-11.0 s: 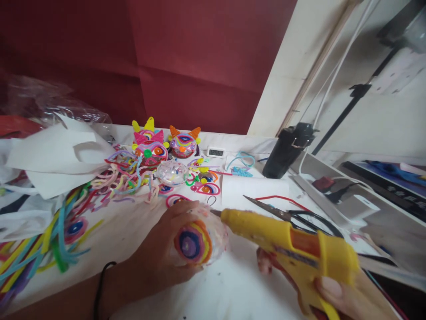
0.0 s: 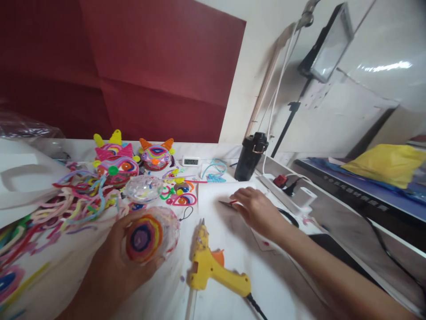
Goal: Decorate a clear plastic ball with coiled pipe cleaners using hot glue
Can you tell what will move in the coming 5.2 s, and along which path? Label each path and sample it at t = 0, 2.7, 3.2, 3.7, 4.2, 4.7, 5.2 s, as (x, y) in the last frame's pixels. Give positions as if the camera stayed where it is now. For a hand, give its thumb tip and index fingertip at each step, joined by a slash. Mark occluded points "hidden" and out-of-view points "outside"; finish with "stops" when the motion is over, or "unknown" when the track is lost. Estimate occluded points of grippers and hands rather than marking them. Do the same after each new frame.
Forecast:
clear plastic ball with colorful coil: (149, 235) (157, 270) (157, 270) (158, 269) (163, 272) (162, 275) (161, 276)
light blue pipe cleaner: (214, 164) (214, 164) (208, 167) (239, 268) outside (203, 314) (202, 312)
left hand: (156, 246)/(141, 217) (147, 298)/(156, 234) unknown
right hand: (233, 206)/(229, 205) (192, 191)/(191, 184) (206, 169)/(206, 162) (213, 206)/(214, 202) (205, 244)/(201, 243) (203, 254)/(194, 260) (199, 261)/(191, 264)

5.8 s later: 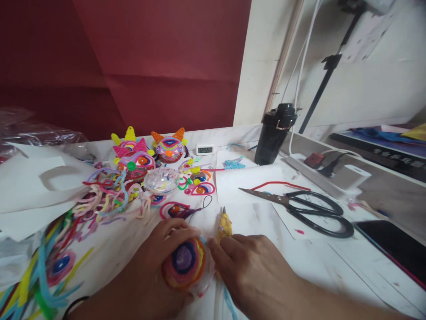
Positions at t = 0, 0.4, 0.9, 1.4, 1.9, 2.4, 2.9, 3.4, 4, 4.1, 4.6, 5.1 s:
light blue pipe cleaner: (230, 304) (230, 305) (229, 304) (235, 316) hidden hidden hidden hidden hidden hidden hidden outside
right hand: (220, 257)/(212, 258) (223, 259)/(213, 259) (223, 259)/(215, 265) (223, 264)/(215, 271) (223, 265)/(215, 274) (213, 275)/(206, 285) (221, 281)/(208, 283) (220, 280)/(204, 278) (222, 286)/(204, 279) (222, 285)/(204, 279) (220, 281)/(206, 280) (222, 278)/(207, 274)

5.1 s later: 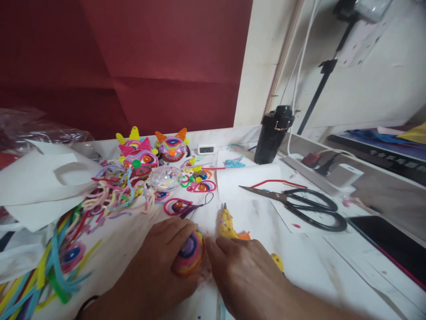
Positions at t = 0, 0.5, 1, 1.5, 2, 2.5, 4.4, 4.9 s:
yellow hot glue gun: (229, 229) (229, 229) (229, 229) (233, 241) (251, 206) (263, 186) (247, 201) (246, 202)
light blue pipe cleaner: (223, 310) (240, 258) (225, 272) (226, 273) (257, 238) (226, 258) (221, 255) (219, 258)
left hand: (188, 266)/(198, 228) (185, 265)/(196, 227) (184, 262)/(194, 226) (187, 262)/(195, 227) (185, 271)/(194, 226) (185, 268)/(195, 228) (190, 261)/(194, 218) (190, 248)/(193, 227)
right hand: (224, 266)/(210, 263) (246, 281)/(225, 267) unknown

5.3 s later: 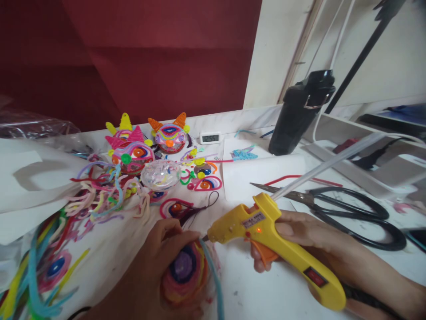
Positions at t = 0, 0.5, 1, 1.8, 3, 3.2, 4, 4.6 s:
yellow hot glue gun: (268, 233) (271, 235) (281, 240) (281, 241) (299, 233) (283, 232) (270, 247) (270, 247)
light blue pipe cleaner: (217, 280) (219, 282) (218, 282) (219, 284) (226, 288) (229, 292) (225, 274) (210, 252)
right hand: (276, 229)/(253, 243) (276, 230)/(259, 246) (285, 236)/(260, 244) (284, 237)/(261, 247) (293, 230)/(272, 234) (294, 245)/(274, 219) (220, 281)/(211, 265) (224, 286)/(213, 289)

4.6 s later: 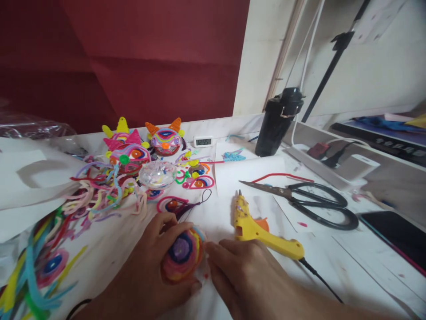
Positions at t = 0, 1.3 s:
light blue pipe cleaner: (204, 240) (210, 264)
right hand: (216, 266)/(207, 270) (205, 271)/(197, 281)

